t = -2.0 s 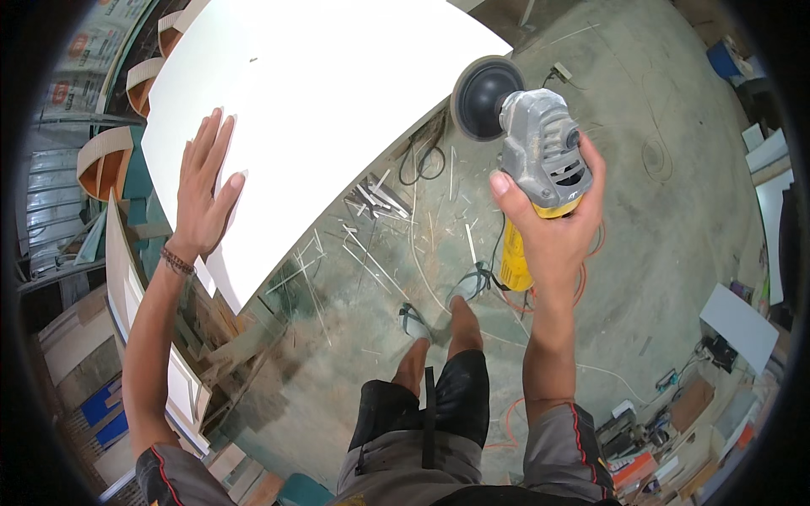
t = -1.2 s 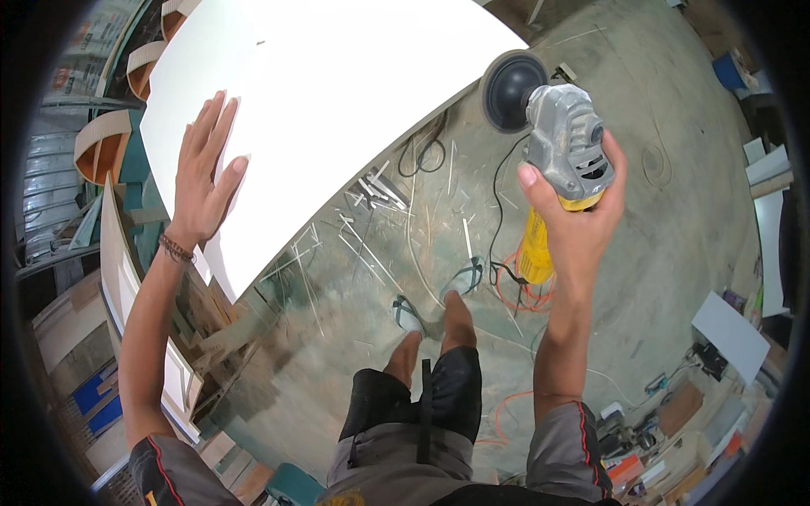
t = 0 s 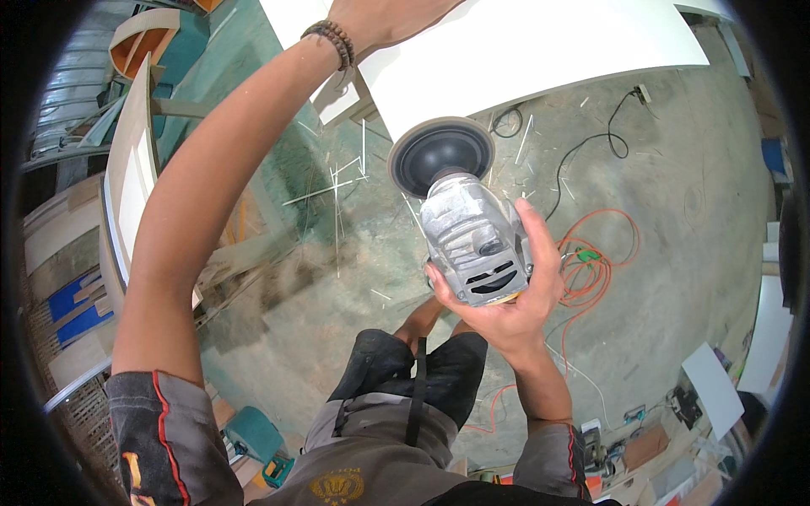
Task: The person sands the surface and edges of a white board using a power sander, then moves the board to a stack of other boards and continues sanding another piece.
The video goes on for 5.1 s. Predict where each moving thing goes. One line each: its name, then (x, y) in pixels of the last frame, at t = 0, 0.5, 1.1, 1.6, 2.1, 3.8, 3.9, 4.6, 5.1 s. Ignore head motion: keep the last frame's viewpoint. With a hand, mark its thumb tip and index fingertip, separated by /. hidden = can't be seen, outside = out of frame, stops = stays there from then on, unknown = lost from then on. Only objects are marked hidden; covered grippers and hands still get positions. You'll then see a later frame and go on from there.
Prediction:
yellow and grey power sander: (471, 230) (513, 220) (490, 224) (537, 206) (517, 211) (574, 189) (577, 188) (590, 183) (579, 184)
right hand: (435, 279)/(523, 205) (466, 262)/(563, 199) (447, 263)/(544, 199) (491, 239)/(591, 188) (469, 254)/(568, 192) (522, 228)/(616, 173) (524, 226)/(617, 173) (541, 215)/(632, 169) (534, 221)/(626, 168)

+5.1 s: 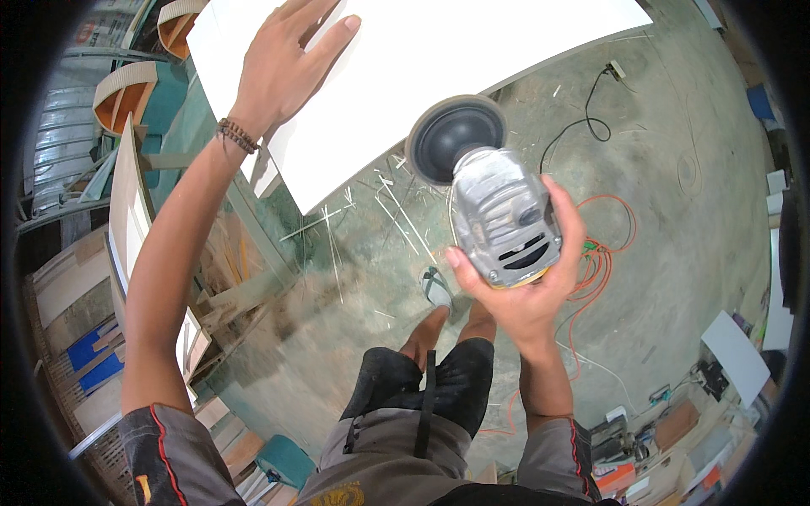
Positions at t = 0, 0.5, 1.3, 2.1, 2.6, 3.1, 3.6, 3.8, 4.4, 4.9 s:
yellow and grey power sander: (496, 209) (534, 191) (568, 172) (558, 174) (615, 150) (595, 156) (631, 135) (622, 132) (669, 117) (609, 157)
right hand: (456, 255)/(550, 179) (489, 230)/(582, 165) (527, 211)/(609, 149) (518, 218)/(601, 150) (577, 173)/(643, 136) (553, 191)/(629, 138) (597, 162)/(655, 124) (590, 162)/(652, 118) (647, 125)/(685, 108) (572, 194)/(644, 134)

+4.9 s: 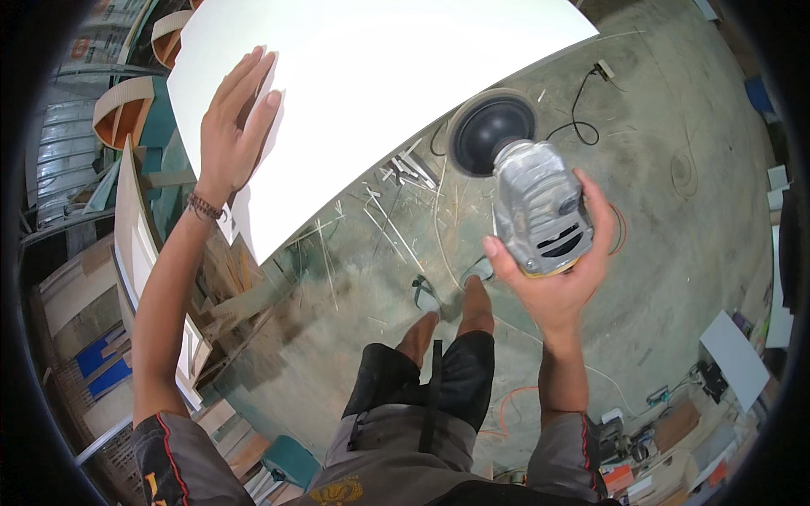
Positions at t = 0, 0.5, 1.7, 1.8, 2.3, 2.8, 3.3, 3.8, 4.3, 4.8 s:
yellow and grey power sander: (534, 202) (466, 238) (546, 236) (572, 263) (684, 408) (685, 430) (682, 417) (709, 399) (724, 397) (699, 434)
small white board: (357, 76) (357, 76) (357, 76) (357, 76) (357, 76) (344, 30) (282, 75) (283, 114) (262, 168) (155, 255)
left hand: (271, 98)/(271, 60) (279, 95)/(274, 57) (276, 89)/(275, 54) (275, 90)/(274, 55) (581, 202)/(569, 158) (488, 58)/(499, 62) (306, 221)/(335, 205) (284, 242)/(292, 221) (263, 295)/(271, 260) (180, 345)/(181, 333)
right hand: (493, 242)/(579, 174) (433, 276)/(511, 206) (493, 270)/(589, 215) (525, 292)/(619, 245) (687, 394)/(721, 376) (701, 419)/(720, 408) (697, 408)/(713, 396) (732, 386)/(750, 365) (753, 390)/(767, 357) (731, 432)/(751, 399)

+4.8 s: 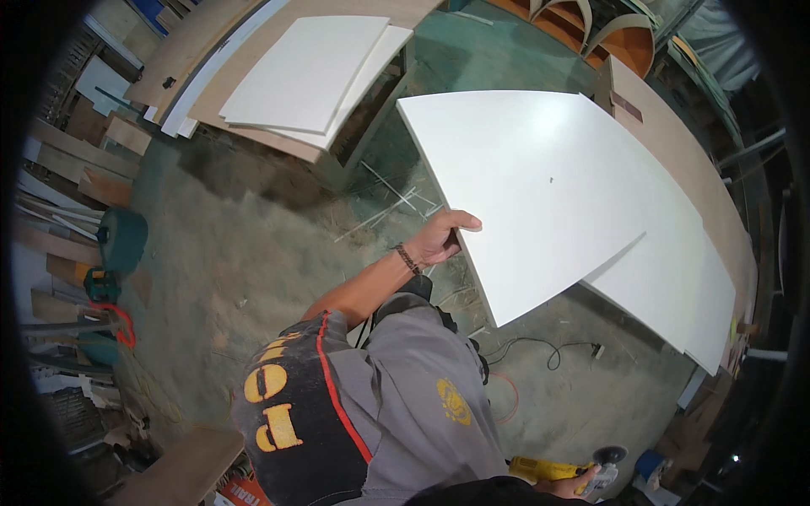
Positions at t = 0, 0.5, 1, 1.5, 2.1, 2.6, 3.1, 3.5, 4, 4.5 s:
yellow and grey power sander: (572, 473) (540, 454) (562, 453) (563, 428) (553, 429) (554, 434) (578, 432) (578, 428) (553, 363) (521, 298)
small white board: (532, 190) (362, 71) (297, 76) (288, 79) (318, 64) stops
long white board: (658, 259) (658, 259) (658, 259) (658, 259) (658, 259) (633, 237) (642, 252) (642, 255) (607, 270) (586, 261)
left hand: (470, 220)/(479, 220) (319, 120)/(326, 120) (276, 124)/(277, 123) (259, 117)/(265, 117) (319, 94)/(312, 101) (542, 245)/(535, 213) (536, 235)/(525, 208) (540, 240)/(532, 213) (565, 220)/(579, 197) (593, 232)/(604, 209)
right hand: (598, 462)/(593, 476) (581, 437)/(575, 458) (592, 435)/(587, 455) (598, 419)/(592, 434) (582, 421)/(584, 443) (571, 430)/(570, 448) (587, 424)/(588, 437) (582, 419)/(585, 433) (536, 354)/(568, 369) (496, 300)/(543, 306)

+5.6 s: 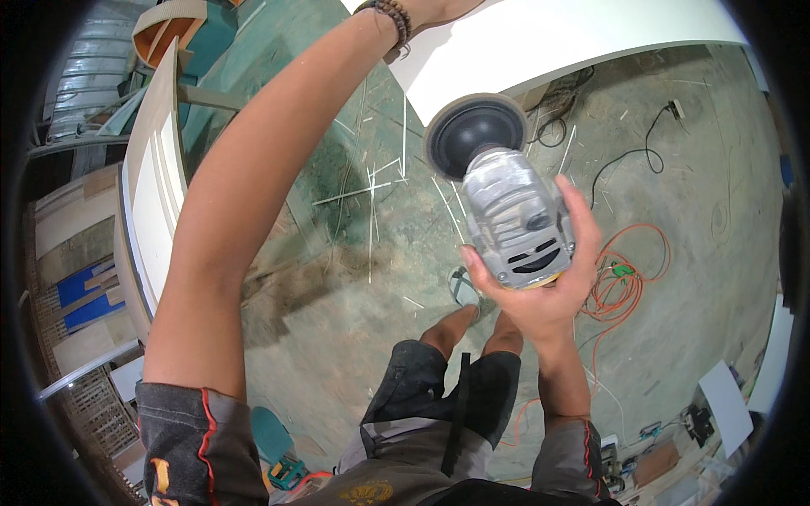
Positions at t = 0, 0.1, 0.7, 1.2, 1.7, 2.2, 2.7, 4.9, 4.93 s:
yellow and grey power sander: (510, 210) (505, 212) (505, 210) (573, 182) (651, 149) (706, 132) (646, 150) (727, 115) (726, 116)
right hand: (473, 254)/(566, 181) (469, 255)/(560, 182) (468, 256)/(559, 182) (524, 217)/(620, 157) (615, 165)/(677, 134) (690, 127)/(718, 125) (619, 188)/(683, 128) (716, 142)/(742, 105) (714, 143)/(740, 105)

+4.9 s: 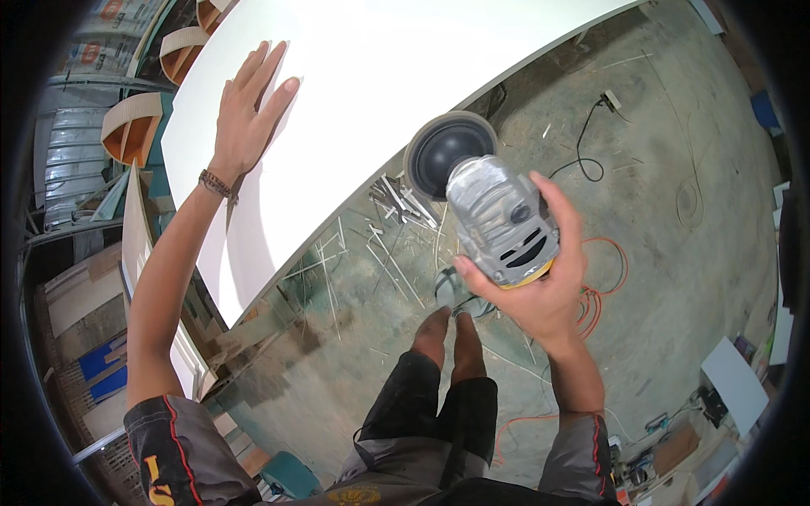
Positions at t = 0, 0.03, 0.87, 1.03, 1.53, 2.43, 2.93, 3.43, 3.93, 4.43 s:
yellow and grey power sander: (495, 213) (491, 215) (571, 141) (597, 126) (650, 89) (644, 103) (652, 85) (679, 62) (695, 58) (696, 70)
left hand: (296, 89)/(283, 48) (295, 89)/(283, 49) (290, 93)/(279, 54) (288, 97)/(278, 55) (281, 106)/(271, 59) outside outside outside stops
right hand: (470, 260)/(540, 175) (466, 263)/(534, 177) (533, 183)/(604, 118) (562, 161)/(624, 107) (629, 101)/(663, 77) (627, 137)/(665, 88) (638, 115)/(668, 73) (665, 74)/(688, 55) (688, 53)/(701, 54) (687, 77)/(704, 66)

